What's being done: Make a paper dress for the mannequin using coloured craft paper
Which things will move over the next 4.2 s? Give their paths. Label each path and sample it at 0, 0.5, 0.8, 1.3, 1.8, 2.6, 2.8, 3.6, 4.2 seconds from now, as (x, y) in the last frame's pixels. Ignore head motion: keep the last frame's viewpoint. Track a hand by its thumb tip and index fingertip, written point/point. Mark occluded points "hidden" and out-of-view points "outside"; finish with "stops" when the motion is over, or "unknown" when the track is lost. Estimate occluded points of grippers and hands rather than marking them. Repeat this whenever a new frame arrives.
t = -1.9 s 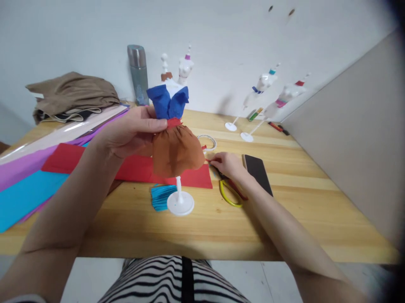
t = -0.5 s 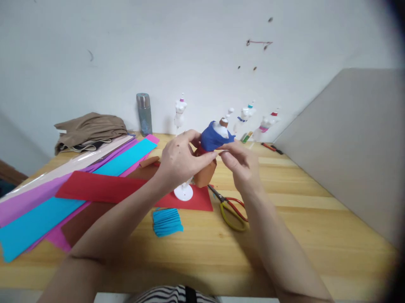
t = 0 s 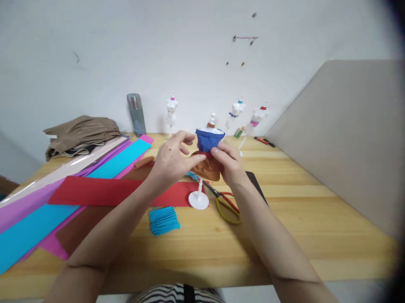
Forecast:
left hand: (202, 156)/(196, 140) (194, 154)/(191, 128) (196, 169)/(200, 161) (196, 161)/(197, 160) (193, 165)/(192, 166) (200, 159)/(198, 159) (203, 160)/(200, 158) (203, 159)/(199, 160) (202, 165)/(202, 162)
right hand: (208, 149)/(206, 157) (205, 151)/(201, 157) (206, 154)/(200, 157) (205, 167)/(196, 154) (209, 170)/(196, 165) (205, 157)/(200, 153) (205, 156)/(199, 155) (202, 157)/(199, 154) (200, 166)/(199, 164)

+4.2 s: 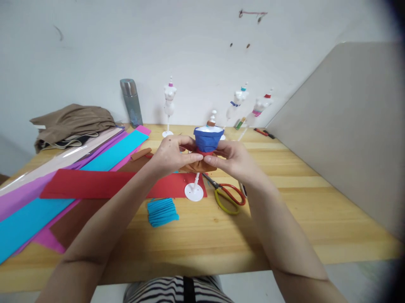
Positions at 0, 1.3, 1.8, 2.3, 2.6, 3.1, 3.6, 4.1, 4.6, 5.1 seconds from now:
mannequin in blue and brown paper dress: (204, 157) (207, 149) (216, 139) (216, 138) (216, 139) (217, 133) (192, 111) stops
left hand: (202, 156)/(202, 153) (193, 142)/(190, 151) (204, 152)/(197, 145) (201, 155)/(193, 144) (208, 160)/(197, 148) (149, 120)/(149, 120) (131, 114)/(126, 106) (129, 111)/(129, 104) (144, 104)/(153, 125) (184, 127)/(186, 155)
right hand: (200, 158)/(198, 155) (204, 146)/(206, 144) (220, 134)/(219, 133) (219, 132)/(220, 132) (219, 133)/(219, 132) (217, 126)/(219, 127) (190, 105)/(193, 109) (193, 107)/(192, 107) (185, 164)/(185, 163) (167, 225)/(156, 203)

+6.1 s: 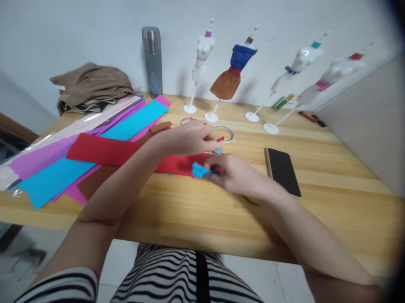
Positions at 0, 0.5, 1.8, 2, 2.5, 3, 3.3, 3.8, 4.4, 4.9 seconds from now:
pleated turquoise paper: (202, 171) (221, 133) (233, 127) (235, 128) (227, 125) (234, 123) (236, 123) (240, 125) (240, 125) (237, 126)
left hand: (217, 143)/(203, 152) (217, 138)/(219, 132) (219, 126)/(218, 130) (218, 126)/(218, 130) (218, 125)/(217, 128) (218, 125)/(221, 122) (219, 127)/(216, 127) (228, 125)/(231, 123) (227, 121)/(231, 121) (225, 127)/(223, 128)
right hand: (208, 174)/(207, 177) (221, 140)/(222, 142) (229, 130)/(232, 128) (229, 128)/(235, 129) (233, 128)/(239, 129) (234, 125)/(234, 126) (233, 126)/(234, 120) (229, 127)/(234, 128) (234, 126)/(237, 128) (235, 126)/(238, 130)

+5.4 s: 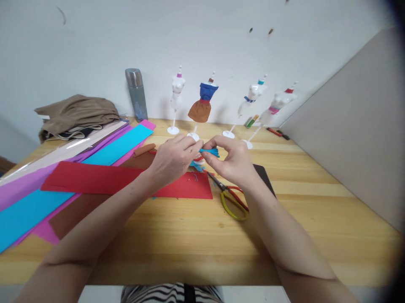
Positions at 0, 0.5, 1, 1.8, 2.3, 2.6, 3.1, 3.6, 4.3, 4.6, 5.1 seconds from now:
pleated turquoise paper: (208, 152) (207, 152) (196, 148) (178, 165) (173, 178) (171, 183) (179, 193) stops
scissors with red and yellow handles: (227, 191) (227, 191) (227, 191) (244, 184) (208, 185) (201, 204) (201, 213) (201, 213) (202, 212) stops
left hand: (197, 149)/(200, 147) (197, 150)/(194, 156) (197, 151)/(192, 158) (181, 163)/(178, 170) (175, 179)/(175, 183) (172, 186)/(171, 191) (177, 198)/(179, 204) stops
right hand: (204, 151)/(208, 156) (203, 153)/(206, 156) (222, 180)/(224, 182) (239, 186)/(239, 179) (221, 206)/(197, 184) (200, 234)/(191, 193) (191, 224)/(193, 199) (193, 216)/(192, 199) stops

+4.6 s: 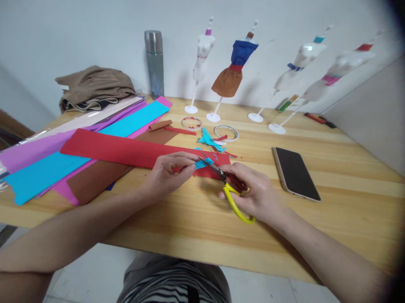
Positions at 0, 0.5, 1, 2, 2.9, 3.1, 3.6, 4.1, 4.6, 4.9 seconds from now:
pleated turquoise paper: (201, 164) (201, 165) (195, 160) (204, 169) (193, 152) (188, 154) (187, 158) (200, 168) stops
scissors with red and yellow handles: (228, 185) (229, 185) (232, 166) (250, 172) stops
left hand: (195, 167)/(199, 173) (195, 167)/(198, 174) (196, 162)/(194, 171) (196, 167)/(196, 171) (198, 163)/(195, 180) (198, 162)/(193, 178) (190, 159)/(191, 172) (186, 174)/(187, 178) (191, 170)/(186, 176) (192, 167)/(186, 177)
right hand: (215, 192)/(214, 174) (216, 191)/(212, 174) (225, 172)/(224, 163) (198, 168)/(203, 175) (200, 169)/(196, 169) (199, 171)/(191, 170) (197, 176)/(194, 171) (196, 175)/(186, 153) (197, 168)/(197, 169) (196, 171)/(195, 168)

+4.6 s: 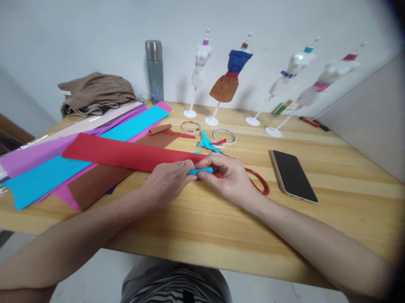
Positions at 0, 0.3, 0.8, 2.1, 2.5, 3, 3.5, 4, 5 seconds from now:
pleated turquoise paper: (201, 171) (202, 171) (203, 170) (198, 172) (196, 167) (193, 161) (190, 161) (194, 164) (194, 164)
scissors with red and yellow handles: (249, 174) (249, 174) (249, 174) (249, 174) (236, 174) (238, 172) (231, 177) (220, 184) (222, 178)
left hand: (192, 174)/(186, 179) (192, 171)/(186, 180) (194, 169)/(185, 178) (188, 173)/(188, 181) (194, 171)/(196, 169) (197, 167)/(192, 170) (196, 161)/(189, 165) (196, 170)/(193, 169) (194, 164)/(189, 169)
right hand: (197, 171)/(197, 172) (196, 174)/(196, 171) (199, 171)/(201, 177) (203, 174)/(204, 181) (230, 168)/(229, 165) (247, 181)/(238, 166) unknown

